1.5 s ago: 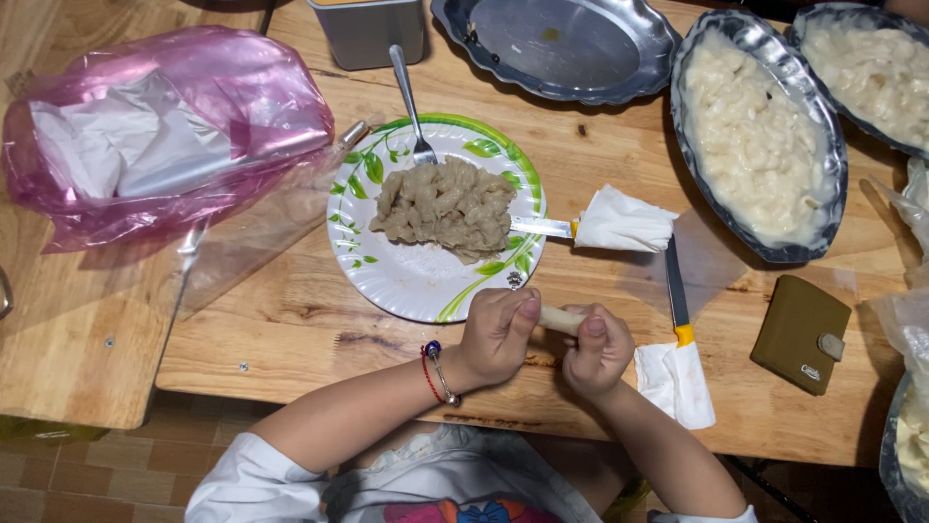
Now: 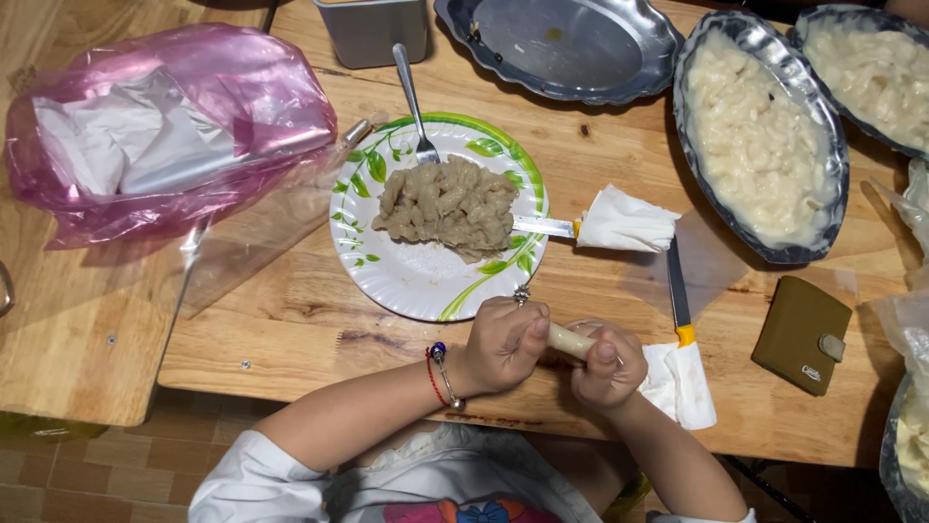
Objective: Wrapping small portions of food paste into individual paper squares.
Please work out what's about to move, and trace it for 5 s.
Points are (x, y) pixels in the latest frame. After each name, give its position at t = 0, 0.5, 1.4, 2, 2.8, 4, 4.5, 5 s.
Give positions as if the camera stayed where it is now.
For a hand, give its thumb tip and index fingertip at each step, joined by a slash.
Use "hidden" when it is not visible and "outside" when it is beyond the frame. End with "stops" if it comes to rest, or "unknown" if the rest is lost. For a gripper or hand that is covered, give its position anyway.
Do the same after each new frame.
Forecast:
small wrapped paste packet: (569, 341) (567, 337) (571, 336) (574, 343) (571, 356) (580, 353) (586, 304) (592, 331)
left hand: (542, 315)/(533, 347) (540, 312)/(530, 347) (552, 319)/(531, 328) (557, 322)/(535, 330) (564, 332)/(542, 330) (569, 405)/(565, 335) (592, 394)/(588, 267) (566, 326)/(608, 300)
right hand: (610, 342)/(585, 364) (609, 339)/(583, 360) (610, 351)/(582, 362) (599, 371)/(583, 372) (577, 390)/(572, 373) (561, 398)/(574, 372) (571, 337)/(583, 337) (582, 335)/(569, 337)

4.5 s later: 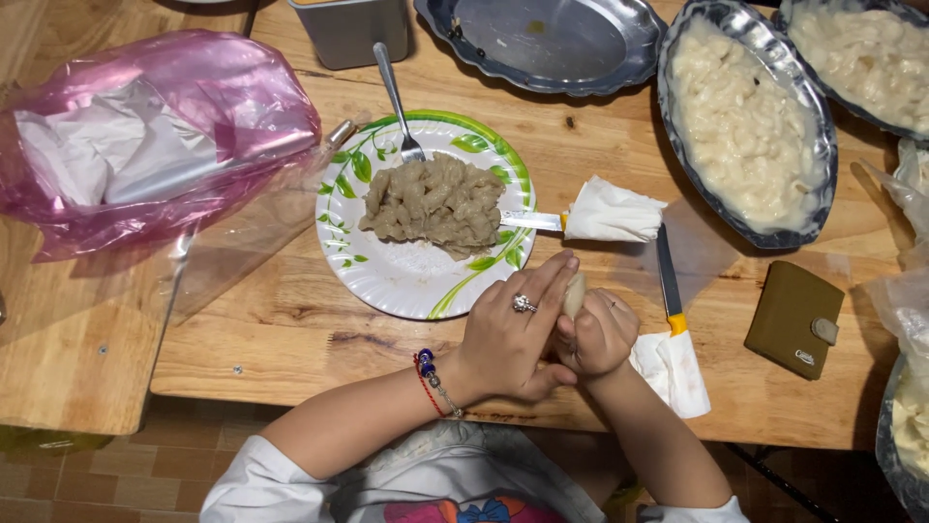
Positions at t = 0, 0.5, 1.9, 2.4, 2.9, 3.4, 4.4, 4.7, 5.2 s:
small wrapped paste packet: (575, 296) (580, 324) (573, 321) (565, 313) stops
left hand: (580, 387)/(574, 259) (553, 320)/(595, 292) (577, 342)/(575, 302) (573, 332)/(572, 307) (574, 321)/(571, 301) (575, 321)/(573, 302) (575, 331)/(570, 307) (580, 334)/(575, 310) (573, 325)/(570, 303)
right hand: (561, 331)/(575, 330) (572, 328)/(557, 331) (595, 357)/(591, 346) (585, 341)/(586, 335) (582, 330)/(582, 332) (584, 324)/(586, 329) (587, 338)/(589, 333) (588, 331)/(591, 334) (590, 342)/(590, 333)

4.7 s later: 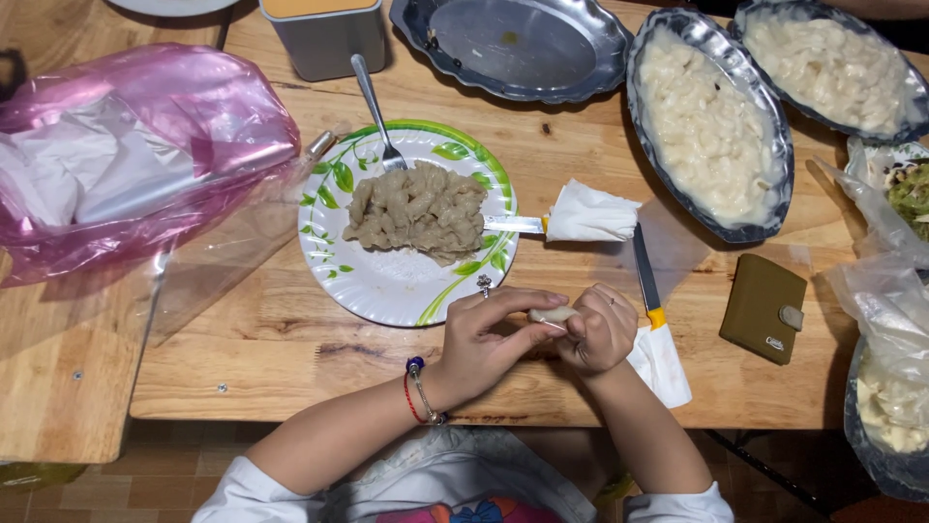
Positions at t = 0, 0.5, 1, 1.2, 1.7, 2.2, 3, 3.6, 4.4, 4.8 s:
small wrapped paste packet: (552, 314) (550, 311) (545, 305) (543, 299) (536, 287) (533, 284) (529, 279) (525, 278) (538, 286) (537, 283)
left hand: (565, 330)/(559, 307) (558, 322)/(554, 301) (553, 316)/(547, 292) (555, 311)/(549, 287) (545, 297)/(540, 280) (543, 293)/(535, 277) (532, 286)/(521, 273) (529, 283)/(519, 272) (542, 296)/(537, 273) (550, 307)/(548, 270)
right hand: (572, 328)/(575, 330) (575, 338)/(574, 329) (573, 322)/(567, 322) (567, 312)/(566, 319) (553, 298)/(556, 305) (551, 291)/(555, 305) (547, 285)/(553, 292) (543, 294)/(545, 296) (547, 305)/(559, 297) (543, 294)/(559, 280)

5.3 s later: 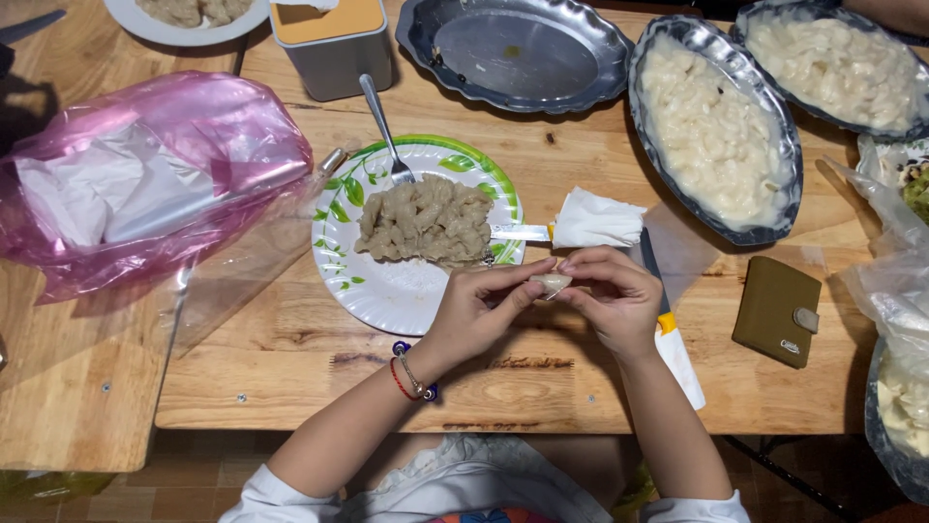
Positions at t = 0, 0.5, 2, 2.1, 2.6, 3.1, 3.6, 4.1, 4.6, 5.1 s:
small wrapped paste packet: (550, 280) (543, 282) (557, 283) (557, 282) (559, 280) (552, 282) (555, 300) (562, 280) (755, 329) (722, 339)
left hand: (544, 286)/(555, 259) (542, 288)/(548, 264) (547, 295)/(546, 273) (544, 292)/(543, 271) (550, 297)/(548, 271) (539, 292)/(543, 271) (542, 299)/(549, 290) (541, 304)/(554, 269) (577, 333)/(592, 312) (613, 278)/(619, 270)
right hand: (554, 290)/(566, 273) (542, 293)/(554, 274) (552, 297)/(557, 274) (551, 294)/(557, 273) (554, 286)/(561, 269) (550, 299)/(555, 273) (548, 304)/(560, 289) (553, 286)/(567, 274) (751, 342)/(765, 326) (720, 349)/(734, 342)

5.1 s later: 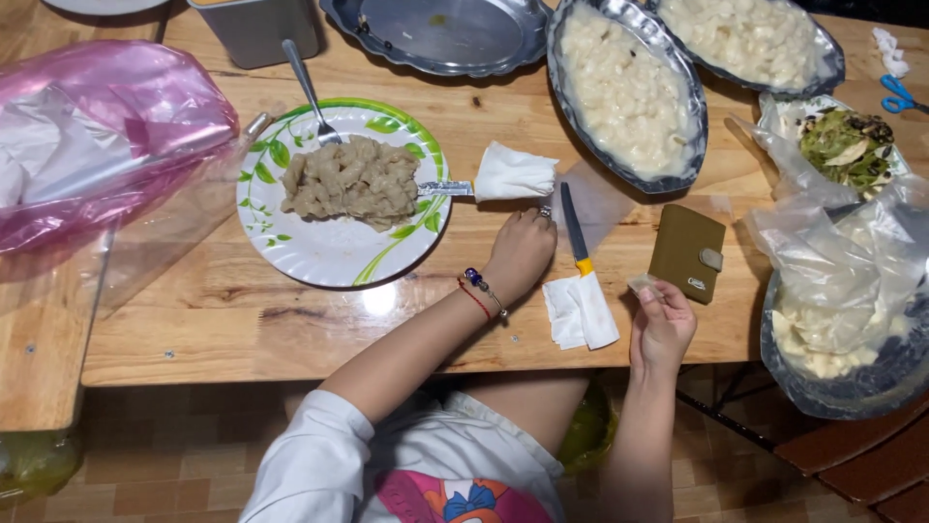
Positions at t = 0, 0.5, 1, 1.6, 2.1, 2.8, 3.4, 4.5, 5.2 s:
small wrapped paste packet: (642, 285) (646, 282) (652, 283) (633, 286) (620, 293) (631, 285) (654, 279) (682, 222) (657, 206)
clear square wrapper sheet: (585, 208) (585, 208) (585, 208) (585, 208) (585, 208) (599, 197) (617, 200) (605, 200) (582, 206)
left hand: (545, 236)/(551, 229) (529, 240)/(530, 235) (521, 268)/(527, 266) (592, 459)/(553, 453) (566, 401)/(576, 394) (586, 228)/(579, 222) (605, 205)/(608, 191) (614, 230)/(612, 226) (576, 288)/(595, 289)
right hand: (640, 293)/(652, 287) (645, 290)/(656, 283) (650, 290)/(660, 284) (634, 292)/(642, 283) (623, 299)/(628, 289) (634, 293)/(638, 285) (655, 288)/(655, 284) (687, 230)/(679, 233) (662, 212)/(657, 213)

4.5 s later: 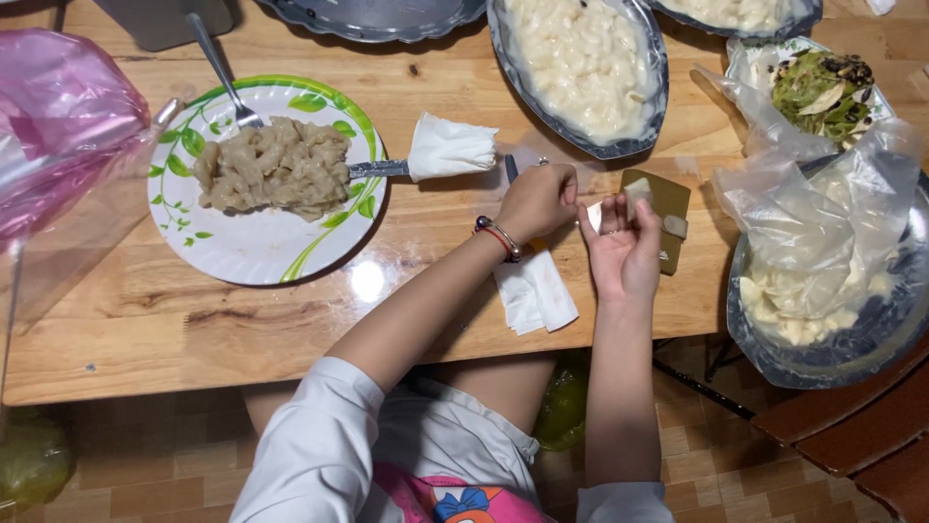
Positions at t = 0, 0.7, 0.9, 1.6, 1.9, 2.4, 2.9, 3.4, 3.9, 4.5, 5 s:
small wrapped paste packet: (637, 193) (613, 177) (609, 177) (675, 189) (585, 243) (489, 260) (491, 262) (501, 261) (534, 255) (562, 262) (561, 269)
loose white tissue: outside outside outside outside outside outside outside (179, 327) (364, 303) (398, 319) (406, 286)
clear square wrapper sheet: (559, 174) (534, 183) stops
left hand: (571, 206)/(567, 202) (530, 272)/(552, 272) (532, 273)/(553, 265) (553, 282)/(566, 240) (466, 266)/(460, 241) (268, 255)/(263, 225) outside (313, 329)/(308, 325) (463, 381)/(428, 311) (459, 398)/(449, 334) (477, 368)/(471, 300)
right hand: (643, 202)/(635, 206) (618, 184)/(614, 185) (614, 184)/(611, 187) (679, 195)/(672, 197) (595, 245)/(586, 248) (495, 269)/(492, 269) (494, 266)/(497, 274) (506, 267)/(501, 267) (542, 260)/(535, 259) (562, 269)/(570, 274) (568, 274)/(560, 281)

